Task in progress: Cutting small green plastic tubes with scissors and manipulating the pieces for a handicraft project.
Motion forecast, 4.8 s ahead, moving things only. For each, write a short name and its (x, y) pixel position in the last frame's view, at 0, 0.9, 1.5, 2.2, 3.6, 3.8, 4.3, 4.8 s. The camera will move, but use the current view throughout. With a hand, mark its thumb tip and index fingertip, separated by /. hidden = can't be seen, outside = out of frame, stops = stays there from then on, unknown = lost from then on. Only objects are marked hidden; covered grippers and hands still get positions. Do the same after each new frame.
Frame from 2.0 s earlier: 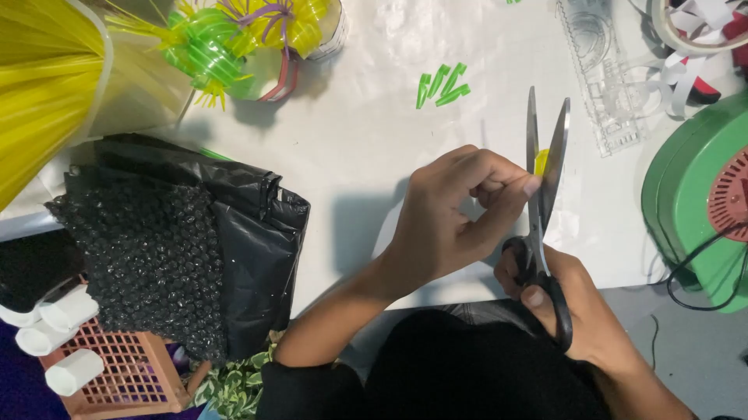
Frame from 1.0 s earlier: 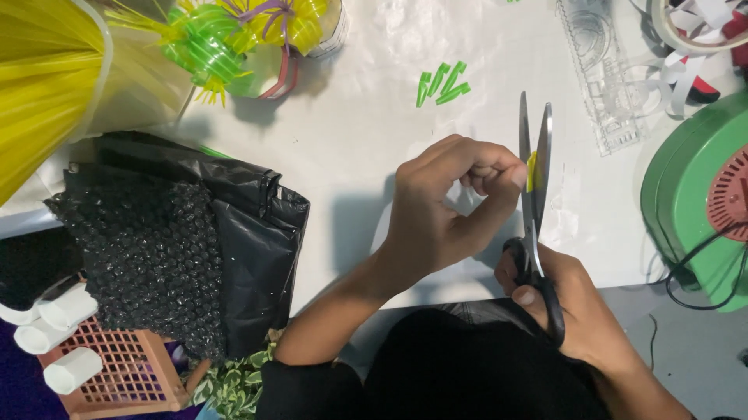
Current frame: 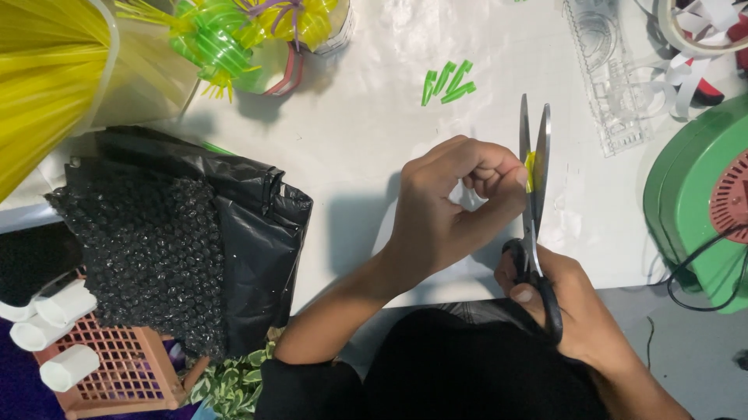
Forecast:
left hand: (508, 180)/(510, 191) (511, 180)/(511, 190) (515, 173)/(514, 188) (524, 180)/(519, 192) stops
right hand: (519, 279)/(513, 290) (513, 279)/(517, 288) (536, 305)/(515, 295) (534, 295)/(513, 293) (530, 289)/(514, 296) (529, 289)/(514, 296) (524, 284)/(522, 295) (523, 283)/(521, 295)

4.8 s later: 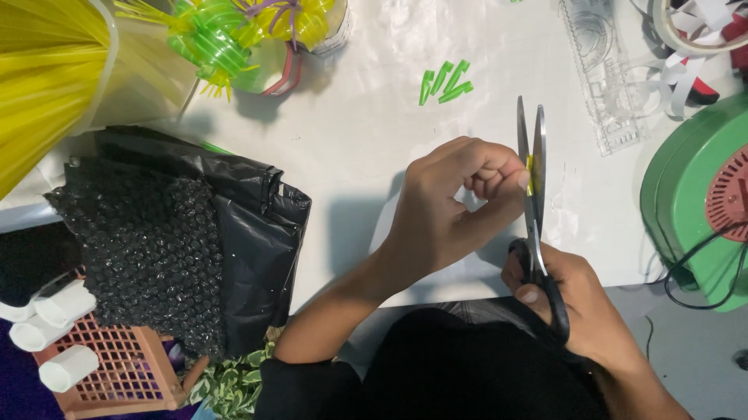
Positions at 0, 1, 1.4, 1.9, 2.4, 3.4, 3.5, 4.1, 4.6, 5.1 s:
black-handled scissors: (534, 236) (541, 252) (701, 224) (702, 203) (634, 212) (672, 189) (668, 186) (540, 261) (542, 237) (541, 237)
small yellow plastic straw piece: (529, 174) (531, 173) (552, 193) (559, 174) (536, 176) (540, 158) (538, 156) (531, 157) (544, 167) (544, 169)
left hand: (517, 179)/(511, 196) (514, 177)/(512, 193) (534, 195)/(528, 207) (540, 193)/(538, 171) (532, 167)/(525, 183) (536, 167)/(529, 178) (532, 164)/(525, 176) (522, 165)/(516, 181) (533, 177)/(526, 185) (534, 178)/(529, 189)
right hand: (521, 281)/(520, 294) (554, 311)/(504, 301) (562, 234)/(596, 219) (560, 180)/(618, 179) (520, 185)/(571, 193) (553, 168)/(599, 182) (548, 166)/(594, 180) (543, 310)/(520, 321) (540, 287)/(511, 293) (537, 285)/(523, 295)

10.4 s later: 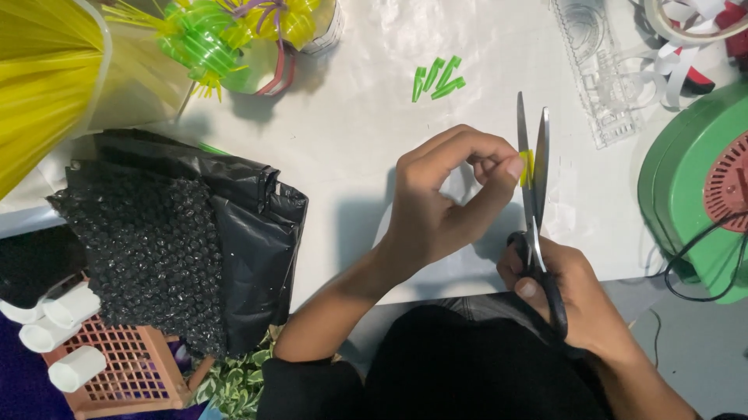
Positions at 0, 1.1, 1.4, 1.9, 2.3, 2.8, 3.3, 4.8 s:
left hand: (513, 161)/(515, 173) (507, 162)/(504, 183) (509, 161)/(502, 181) (510, 160)/(502, 182) (511, 162)/(505, 181) (506, 161)/(503, 180) (504, 159)/(503, 178) (512, 165)/(508, 185)
right hand: (520, 277)/(521, 288) (515, 276)/(520, 291) (513, 274)/(516, 292) (511, 272)/(515, 292) (512, 273)/(517, 293) (525, 288)/(511, 296) (529, 288)/(504, 299) (528, 283)/(517, 291)

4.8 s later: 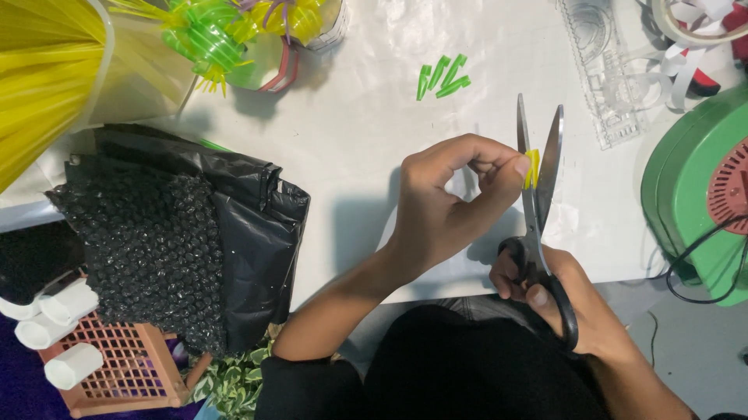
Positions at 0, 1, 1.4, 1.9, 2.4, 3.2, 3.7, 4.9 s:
black-handled scissors: (533, 236) (532, 238) (532, 238) (533, 237) (531, 237) (532, 243) (594, 169) (547, 125)
small yellow plastic straw piece: (532, 168) (530, 167) (529, 166) (528, 166) (525, 165) (522, 162) (513, 137) (479, 92)
left hand: (518, 164)/(513, 185) (515, 162)/(509, 184) (515, 161)/(508, 185) (517, 164)/(508, 185) (515, 159)/(505, 184) (508, 157)/(503, 178) (494, 135)/(494, 147) (468, 93)/(471, 99)
right hand: (532, 284)/(519, 291) (528, 280)/(513, 302) (525, 280)/(511, 304) (524, 278)/(516, 301) (520, 276)/(515, 302) (533, 300)/(505, 297) (552, 221)/(567, 218) unknown

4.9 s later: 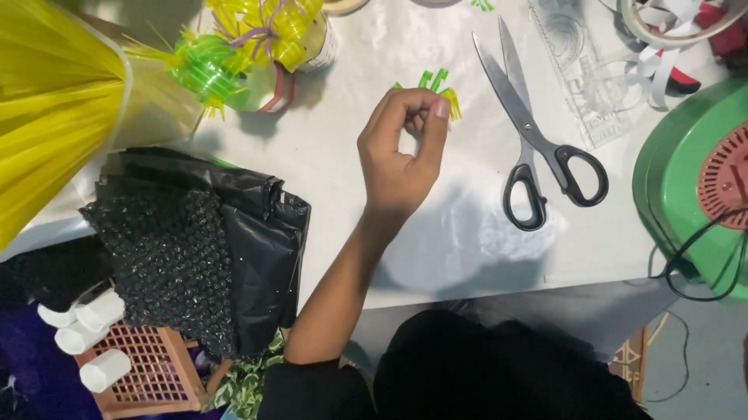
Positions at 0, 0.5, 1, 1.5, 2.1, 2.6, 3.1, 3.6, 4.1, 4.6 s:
small yellow plastic straw piece: (451, 104) (453, 104) (448, 106) (450, 145) (460, 141) (451, 131) (453, 125) (442, 130) (440, 133) (442, 125)
left hand: (440, 106)/(445, 110) (442, 107)/(446, 112) (440, 106)/(444, 112) (442, 139)/(441, 152) (443, 142)/(448, 136) (452, 137)/(446, 121) (443, 134)/(440, 123) (442, 136)/(438, 119) (445, 140)/(436, 121) (433, 133)/(437, 120)

